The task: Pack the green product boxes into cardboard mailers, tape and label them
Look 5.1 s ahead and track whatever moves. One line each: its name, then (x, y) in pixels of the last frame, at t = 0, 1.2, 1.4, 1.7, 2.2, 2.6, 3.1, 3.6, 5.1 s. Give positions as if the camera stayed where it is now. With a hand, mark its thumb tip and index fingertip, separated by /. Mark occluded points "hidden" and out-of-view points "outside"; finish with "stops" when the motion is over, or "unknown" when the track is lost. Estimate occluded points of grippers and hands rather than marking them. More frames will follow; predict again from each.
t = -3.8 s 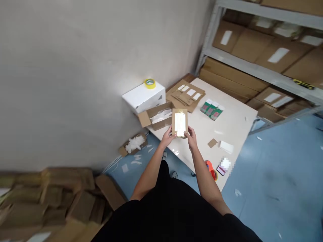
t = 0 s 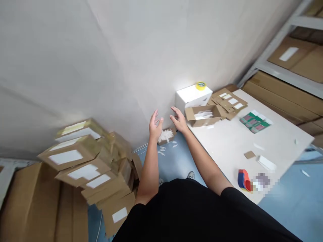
orange and blue tape dispenser: (244, 179) (249, 174) (245, 176) (243, 174) (284, 166) (293, 166) (288, 163) (273, 131) (191, 94)
left hand: (163, 118)/(158, 109) (265, 154)/(266, 153) (258, 154)/(260, 154) (258, 151)/(258, 152) (301, 159)/(296, 157) (318, 157)/(311, 159) outside (273, 118)/(277, 108) (190, 83)/(189, 82)
right hand: (170, 116)/(170, 108) (262, 177)/(263, 175) (246, 176)/(246, 175) (244, 175)/(245, 175) (284, 172)/(281, 170) (293, 172)/(289, 167) (290, 167)/(288, 165) (275, 135)/(274, 135) (195, 95)/(196, 91)

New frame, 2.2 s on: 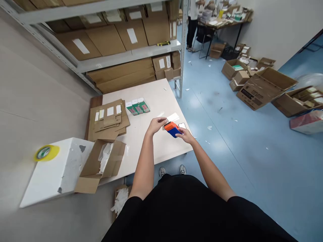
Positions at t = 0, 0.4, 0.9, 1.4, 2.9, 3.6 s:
orange and blue tape dispenser: (173, 129) (172, 129) (170, 127) (138, 127) (55, 178) (50, 175)
left hand: (167, 121)/(167, 120) (165, 117)/(166, 120) (165, 123)/(163, 115) (110, 144)/(98, 136) outside (99, 122)/(98, 118)
right hand: (175, 135)/(175, 133) (174, 134)/(172, 130) (171, 132)/(171, 129) (142, 131)/(143, 129) (59, 177)/(52, 174) (118, 122)/(115, 115)

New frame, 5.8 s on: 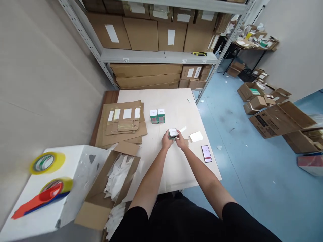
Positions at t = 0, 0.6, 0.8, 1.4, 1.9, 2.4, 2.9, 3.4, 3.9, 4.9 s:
green product box with white top: (173, 134) (174, 158) (174, 159) (174, 157) (174, 157) (174, 156) (174, 156) (174, 156) (174, 162) (177, 167)
pink tumbler: hidden hidden hidden hidden hidden hidden (174, 155) (174, 155) (177, 152) (177, 144)
right hand: (176, 140)/(176, 130) (178, 163)/(177, 151) (178, 165)/(175, 154) (178, 164)/(177, 154) (177, 162)/(179, 153) (176, 159)/(178, 153) (180, 154)/(179, 155) (173, 159)/(175, 154) (179, 151)/(180, 143) (180, 156)/(178, 130)

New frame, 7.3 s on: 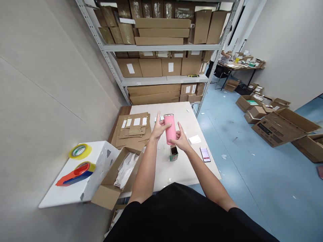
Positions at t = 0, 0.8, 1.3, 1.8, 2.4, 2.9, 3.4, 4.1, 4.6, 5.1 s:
pink tumbler: (170, 129) (172, 130) (172, 130) (172, 131) (170, 132) (169, 133) (173, 143) (174, 148) hidden hidden
left hand: (171, 124)/(159, 111) (173, 126)/(161, 112) (175, 126)/(161, 112) (174, 126)/(159, 113) (172, 125)/(160, 113) (173, 127)/(164, 114) (172, 139)/(174, 133) (173, 149)/(175, 143) (176, 150)/(176, 147) (173, 152)/(173, 149)
right hand: (169, 140)/(178, 123) (169, 141)/(180, 123) (170, 140)/(180, 123) (169, 141)/(179, 123) (169, 139)/(179, 122) (169, 141)/(179, 123) (177, 154)/(178, 140) (179, 148)/(179, 155) (179, 148)/(179, 154) (176, 156)/(175, 151)

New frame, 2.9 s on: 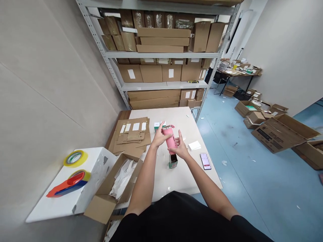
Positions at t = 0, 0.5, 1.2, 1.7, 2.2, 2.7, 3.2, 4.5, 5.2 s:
pink tumbler: (170, 140) (173, 150) (173, 155) hidden hidden hidden hidden hidden hidden
left hand: (173, 134)/(164, 121) (172, 146)/(174, 140) (173, 156)/(175, 150) (176, 157)/(176, 153) (173, 159)/(172, 156) (171, 161)/(171, 153) (171, 156)/(171, 151) (172, 162)/(174, 158) (171, 163)/(173, 159)
right hand: (169, 148)/(179, 130) (177, 161)/(178, 147) (179, 155)/(179, 162) (179, 155)/(179, 161) (176, 163)/(174, 158) (177, 161)/(178, 156) (176, 165)/(175, 159) (178, 165)/(178, 160) (177, 162)/(176, 158)

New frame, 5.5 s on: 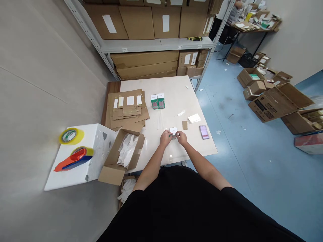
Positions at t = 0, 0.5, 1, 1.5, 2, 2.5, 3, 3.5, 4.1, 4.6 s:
green product box with white top: (173, 133) (172, 132) (157, 124) (163, 128) (157, 123) stops
left hand: (171, 136)/(173, 135) (171, 136)/(170, 130) (154, 127)/(153, 121) (160, 131)/(161, 126) (154, 126)/(154, 121) (155, 127)/(154, 121) (152, 128)/(151, 120) (139, 133)/(135, 125) (108, 135)/(100, 129) (54, 182)/(50, 178)
right hand: (176, 135)/(175, 134) (173, 135)/(173, 129) (156, 125)/(156, 121) (163, 131)/(163, 125) (157, 127)/(157, 120) (157, 129)/(155, 122) (161, 127)/(161, 120) (156, 128)/(153, 120) (125, 133)/(121, 124) (83, 167)/(79, 165)

